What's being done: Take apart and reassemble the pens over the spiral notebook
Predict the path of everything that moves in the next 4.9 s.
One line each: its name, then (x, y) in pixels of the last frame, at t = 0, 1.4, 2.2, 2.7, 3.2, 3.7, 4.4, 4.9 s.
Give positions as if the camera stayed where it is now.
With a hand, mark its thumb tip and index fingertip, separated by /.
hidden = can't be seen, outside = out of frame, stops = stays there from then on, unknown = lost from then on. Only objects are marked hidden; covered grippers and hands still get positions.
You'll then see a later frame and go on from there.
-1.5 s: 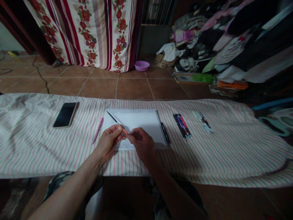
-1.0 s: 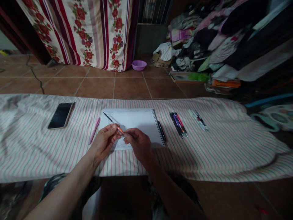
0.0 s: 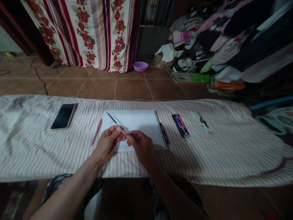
copper pen section with ink refill: (118, 125) (120, 125) (122, 126) (122, 126) (120, 126) (123, 126) (121, 128) (123, 130)
left hand: (123, 128)/(123, 131) (123, 132)/(127, 130) (125, 133)/(128, 129) (124, 132)/(127, 128) (122, 132)/(126, 127) (124, 133)/(127, 128) stops
right hand: (127, 136)/(127, 137) (124, 143)/(124, 142) (125, 142)/(127, 143) (123, 143)/(127, 143) (124, 142)/(126, 141) (124, 143)/(126, 130) (120, 145)/(122, 132) (129, 133)/(125, 134)

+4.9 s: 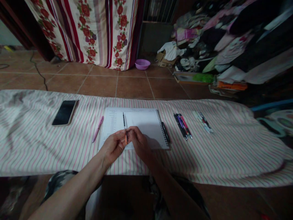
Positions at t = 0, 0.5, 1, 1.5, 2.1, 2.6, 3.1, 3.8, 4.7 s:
left hand: (126, 132)/(127, 131) (127, 134)/(127, 132) (123, 131)/(127, 129) (124, 129)/(128, 127) (125, 130)/(127, 129) (125, 130)/(128, 129) (125, 129)/(127, 127) (124, 129)/(129, 130) (130, 133)/(132, 135)
right hand: (132, 131)/(127, 132) (132, 131)/(128, 134) (128, 136)/(124, 130) (126, 136)/(128, 127) (126, 137)/(126, 133) (126, 136)/(125, 134) (128, 133)/(125, 133) (142, 127)/(139, 128) (168, 134)/(168, 135)

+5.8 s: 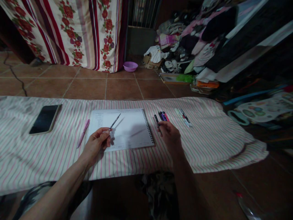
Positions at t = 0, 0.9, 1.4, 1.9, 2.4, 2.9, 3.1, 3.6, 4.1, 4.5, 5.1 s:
copper pen section with ink refill: (110, 128) (111, 132) stops
black pen barrel: (157, 123) (138, 119) (136, 120) (135, 121) (132, 122) (130, 123) (129, 123) (127, 123) (126, 123) (126, 123) (123, 124)
left hand: (111, 131)/(111, 131) (109, 136)/(110, 136) stops
right hand: (160, 126)/(158, 123) (143, 114)/(140, 117) (140, 115)/(137, 118) (137, 116)/(134, 120) (135, 117)/(132, 121) (133, 117)/(130, 121) (132, 117)/(130, 121) (130, 118)/(129, 120) (128, 121)/(128, 120) (128, 122)/(127, 120) (123, 125)/(122, 122)

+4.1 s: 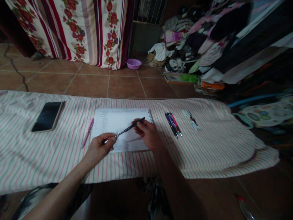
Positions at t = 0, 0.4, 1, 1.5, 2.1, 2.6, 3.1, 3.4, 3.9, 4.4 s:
black pen barrel: (135, 125) (134, 125) (131, 126) (127, 128) (127, 127) (128, 127) (129, 125) (130, 125) (134, 123) (132, 122)
left hand: (116, 137)/(116, 138) (115, 137)/(116, 138) (117, 137)/(117, 138) (120, 138)/(119, 136) (119, 138)/(118, 135) (121, 138)/(119, 135) (116, 139)/(119, 132) stops
right hand: (137, 123)/(136, 121) (136, 123)/(135, 121) (131, 126)/(129, 124) (128, 128)/(127, 125) (125, 130)/(123, 126) (124, 128)/(124, 128) (126, 126)/(126, 127) (127, 126)/(127, 126) (132, 122)/(133, 122) (130, 122)/(131, 123)

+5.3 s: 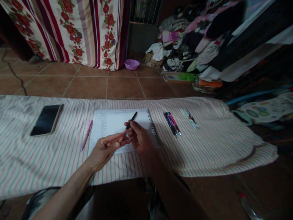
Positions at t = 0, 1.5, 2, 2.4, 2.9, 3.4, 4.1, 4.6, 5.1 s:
copper pen section with ink refill: (124, 134) (122, 135) (121, 135) (121, 135) (122, 135) (120, 135) (118, 135) stops
left hand: (121, 144)/(124, 134) (119, 142)/(125, 135) (120, 140)/(125, 134) (120, 140)/(124, 134) (120, 141)/(125, 136) (119, 138)/(123, 137) (118, 139)/(119, 141) stops
right hand: (130, 122)/(130, 123) (128, 122)/(129, 123) (129, 121)/(129, 123) (128, 121)/(129, 123) (128, 122)/(128, 124) (125, 124)/(125, 125) (120, 127)/(122, 131) (117, 130)/(120, 132) (118, 129)/(122, 130)

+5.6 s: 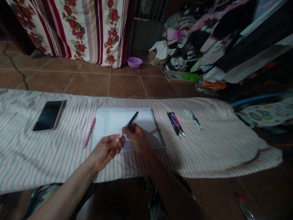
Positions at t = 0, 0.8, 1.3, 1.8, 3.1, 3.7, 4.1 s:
right hand: (123, 129)/(126, 129) (125, 126)/(121, 123) (126, 125)/(123, 122) (125, 125)/(122, 125) (124, 127)/(123, 127) (122, 129)/(125, 129) (124, 128)/(124, 127)

